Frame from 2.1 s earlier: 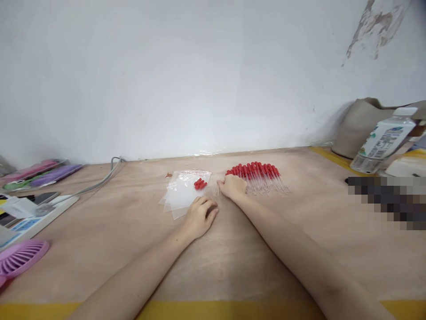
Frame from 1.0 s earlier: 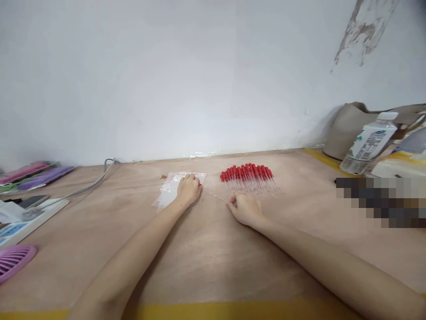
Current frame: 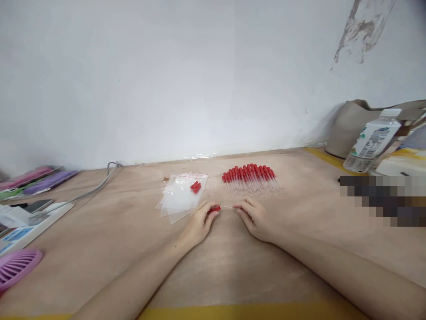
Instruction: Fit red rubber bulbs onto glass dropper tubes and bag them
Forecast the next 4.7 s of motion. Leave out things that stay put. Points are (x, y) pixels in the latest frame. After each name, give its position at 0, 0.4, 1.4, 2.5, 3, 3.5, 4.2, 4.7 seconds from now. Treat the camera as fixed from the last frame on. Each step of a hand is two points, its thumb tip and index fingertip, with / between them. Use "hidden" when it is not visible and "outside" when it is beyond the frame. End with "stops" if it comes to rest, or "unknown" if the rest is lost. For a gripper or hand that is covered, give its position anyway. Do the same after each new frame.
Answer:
red rubber bulb: (216, 208) (216, 212) (217, 216) (217, 218) (245, 174) (244, 172) hidden hidden
clear glass dropper tube: (229, 207) (228, 212) (230, 214) (229, 217) (248, 184) (247, 183) hidden hidden
red rubber bulb: hidden hidden hidden hidden hidden hidden (197, 185) (208, 184)
left hand: (217, 211)/(220, 208) (219, 214)/(221, 215) (223, 219)/(224, 218) (222, 220)/(224, 219) (213, 211)/(215, 210) (213, 211)/(215, 211) (201, 188)/(202, 187) (210, 185)/(212, 184)
right hand: (241, 211)/(233, 210) (238, 215)/(232, 215) (238, 214)/(237, 219) (232, 216)/(236, 227) (247, 182)/(249, 188) (245, 177)/(249, 181) (207, 194)/(208, 196) (221, 194)/(220, 195)

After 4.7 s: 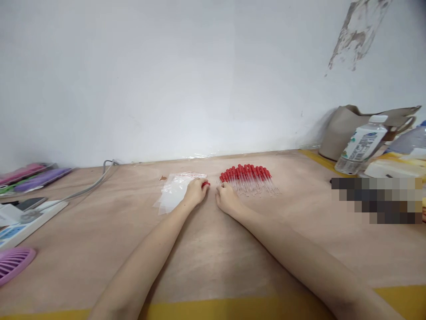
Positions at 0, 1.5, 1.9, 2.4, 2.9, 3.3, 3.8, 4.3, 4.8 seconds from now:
red rubber bulb: (206, 183) (212, 206) (213, 208) (216, 213) (214, 212) (214, 214) (215, 212) (227, 179) (220, 178)
clear glass dropper tube: (218, 189) (226, 207) (226, 210) (228, 213) (227, 211) (227, 213) (227, 212) (234, 188) (224, 188)
left hand: (207, 185)/(209, 184) (215, 209)/(216, 208) (216, 210)/(217, 209) (219, 216)/(222, 217) (218, 214)/(219, 212) (219, 218)/(221, 215) (219, 215)/(220, 213) (214, 212)/(216, 212) (214, 212)/(216, 213)
right hand: (218, 193)/(217, 194) (233, 211)/(230, 211) (232, 214)/(228, 214) (234, 213)/(232, 217) (235, 212)/(233, 214) (231, 213)/(229, 217) (231, 213)/(230, 217) (232, 189)/(235, 195) (219, 181)/(226, 185)

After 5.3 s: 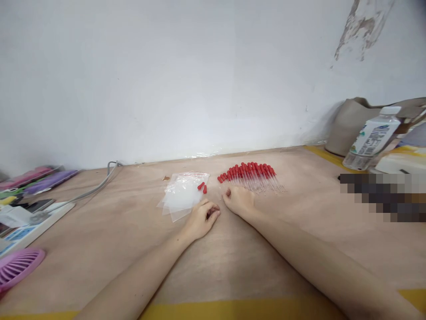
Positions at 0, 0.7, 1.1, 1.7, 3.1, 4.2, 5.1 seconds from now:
red rubber bulb: (205, 189) (205, 187) (213, 190) (220, 201) (223, 211) (221, 216) (244, 173)
clear glass dropper tube: (222, 196) (232, 201) (232, 201) (237, 200) (235, 209) (232, 214) (248, 183)
left hand: (219, 212)/(221, 212) (208, 187)/(204, 189) (211, 193)/(213, 189) (222, 204)/(222, 204) (225, 212)/(229, 214) (226, 217)/(229, 217) (220, 208)/(220, 211)
right hand: (226, 194)/(228, 195) (238, 205)/(244, 203) (242, 203)/(245, 206) (249, 201)/(245, 203) (243, 209)/(239, 212) (236, 211)/(240, 222) (246, 180)/(250, 187)

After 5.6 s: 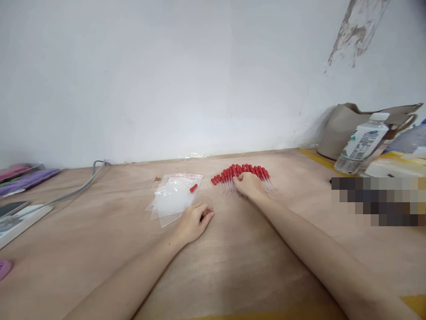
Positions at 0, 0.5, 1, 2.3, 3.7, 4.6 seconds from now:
red rubber bulb: (193, 188) (193, 188) (193, 188) (211, 209) (210, 215) (203, 206)
clear glass dropper tube: hidden (213, 197) (218, 205) (223, 209) (224, 213) (216, 212)
left hand: (212, 213)/(212, 216) (211, 213)/(213, 215) (196, 189)/(193, 189) (215, 211)/(217, 211) (216, 219)/(217, 216) (212, 207)/(210, 199)
right hand: (234, 177)/(237, 183) (213, 188)/(217, 190) (223, 209)/(226, 209) (231, 210)/(226, 214) (232, 213)/(228, 217) (223, 214)/(225, 225)

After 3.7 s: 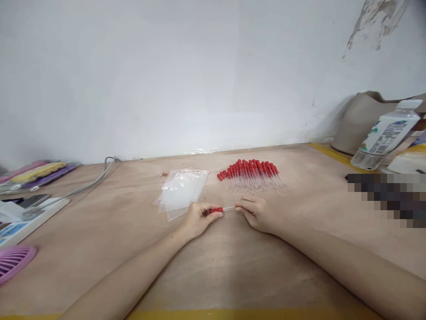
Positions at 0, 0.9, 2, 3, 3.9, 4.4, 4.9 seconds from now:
red rubber bulb: (216, 210) (209, 200) (220, 177) stops
clear glass dropper tube: (230, 208) (223, 207) (226, 188) stops
clear zip bag: (186, 188) hidden (201, 182) (220, 207) (217, 215) (224, 217) (223, 219)
left hand: (222, 214)/(223, 211) (218, 202)/(216, 194) (214, 173)/(213, 171) (200, 217)/(207, 210) (212, 228)/(219, 210) (213, 229)/(220, 213) (213, 230)/(220, 215)
right hand: (238, 209)/(234, 212) (229, 209)/(231, 220) (233, 220)/(229, 220) (242, 200)/(239, 205) (242, 224)/(230, 227) (231, 175)/(232, 178) (227, 162)/(229, 163)

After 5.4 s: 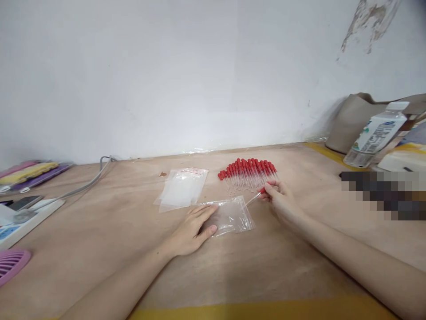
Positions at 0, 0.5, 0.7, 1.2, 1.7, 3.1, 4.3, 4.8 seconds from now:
glass dropper with red bulb: (258, 196) (239, 217) (232, 221) (229, 227) (229, 227) (229, 227) (229, 227) hidden
glass dropper with red bulb: hidden hidden hidden (227, 180) (224, 177) (255, 209) (229, 222) hidden
left hand: (215, 228)/(220, 208) (217, 234)/(222, 211) (218, 234)/(223, 212) (217, 233)/(217, 228) (214, 230)/(215, 229) (216, 233)/(221, 211) (217, 233)/(225, 217) unknown
right hand: (265, 182)/(269, 184) (252, 216)/(253, 213) (245, 219)/(245, 220) (244, 191)/(246, 194) (221, 179)/(225, 176) (259, 202)/(261, 203) (250, 201)/(247, 205) (219, 183)/(222, 180)

